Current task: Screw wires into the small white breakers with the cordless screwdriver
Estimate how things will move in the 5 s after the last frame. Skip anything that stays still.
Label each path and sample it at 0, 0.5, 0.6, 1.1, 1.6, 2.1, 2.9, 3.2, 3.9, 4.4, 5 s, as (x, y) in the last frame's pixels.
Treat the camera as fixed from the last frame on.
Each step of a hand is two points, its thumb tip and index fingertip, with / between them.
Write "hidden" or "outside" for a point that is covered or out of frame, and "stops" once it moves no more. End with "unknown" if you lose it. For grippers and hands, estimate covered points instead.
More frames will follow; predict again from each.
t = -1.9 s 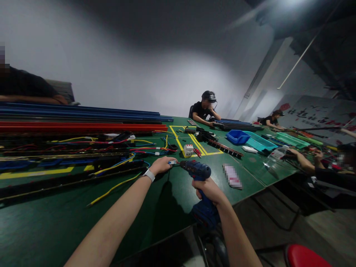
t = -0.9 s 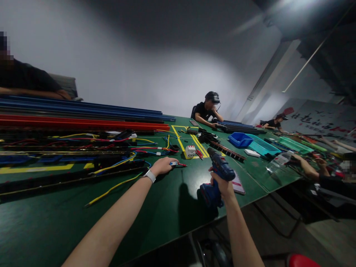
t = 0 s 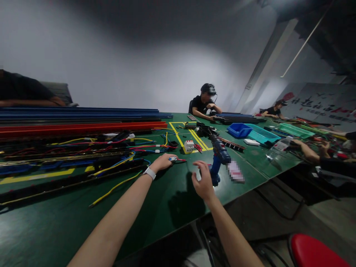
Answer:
small white breaker: (172, 159) (171, 157) (170, 160) (170, 160) (170, 162) (163, 173) (157, 180) (154, 182) (124, 190) (124, 189) (101, 188)
black socket strip with wires: (72, 183) (72, 183) (72, 183) (73, 185) (65, 193) (38, 214) (15, 222) (6, 228) outside outside outside
left hand: (172, 163)/(178, 160) (175, 161)/(176, 157) (175, 154)/(174, 152) (142, 166)/(141, 159) (138, 172)/(134, 165) (121, 189)/(119, 183) (104, 178)/(101, 174) (84, 195)/(87, 182) (67, 175)/(69, 170) (127, 169)/(126, 167) (129, 151)/(132, 151)
right hand: (195, 173)/(194, 164) (171, 166)/(171, 152) (170, 165)/(172, 152) (172, 163)/(172, 154) (173, 165)/(172, 158) (166, 177)/(165, 169) (161, 183)/(159, 176) (158, 185)/(157, 178) (129, 192)/(130, 184) (133, 191)/(131, 184) (107, 192)/(110, 182)

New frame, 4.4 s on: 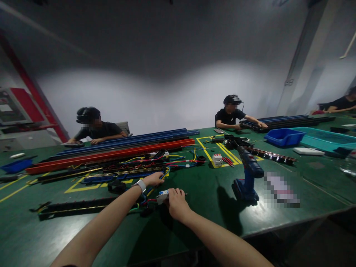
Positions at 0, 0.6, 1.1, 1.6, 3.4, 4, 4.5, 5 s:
small white breaker: (163, 197) (148, 195) (142, 194) (136, 192) stops
black socket strip with wires: (92, 207) (80, 206) (80, 204) (81, 200) stops
blue socket strip with wires: (123, 177) (129, 174) (130, 173) (133, 167) (139, 168) (148, 170) (149, 174) (150, 175)
left hand: (165, 181)/(163, 179) (165, 165)/(167, 166) (167, 166)/(169, 167) (164, 160)/(166, 159) unknown
right hand: (169, 200)/(167, 193) (152, 198)/(153, 191) unknown

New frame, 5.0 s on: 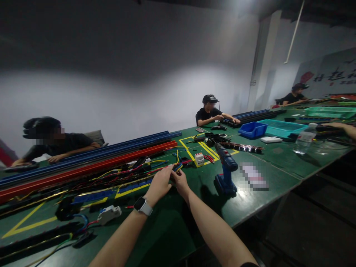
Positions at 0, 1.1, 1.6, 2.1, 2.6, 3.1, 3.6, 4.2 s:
small white breaker: hidden hidden hidden (199, 162) (197, 165) (198, 167) (197, 169) (195, 171)
left hand: (172, 181)/(174, 166) (178, 183)/(177, 172) (179, 184)/(178, 172) (184, 182)/(180, 170) (184, 181)/(186, 169) (189, 172)/(189, 171) stops

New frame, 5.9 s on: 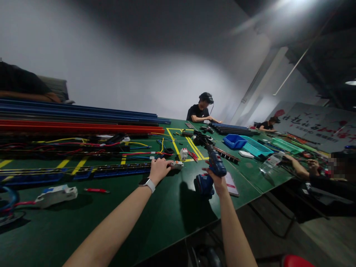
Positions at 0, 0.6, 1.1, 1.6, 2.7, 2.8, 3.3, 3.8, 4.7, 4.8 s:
blue cordless screwdriver: hidden (199, 194) (193, 190) (191, 189) stops
small white breaker: (176, 165) (176, 165) (172, 161) stops

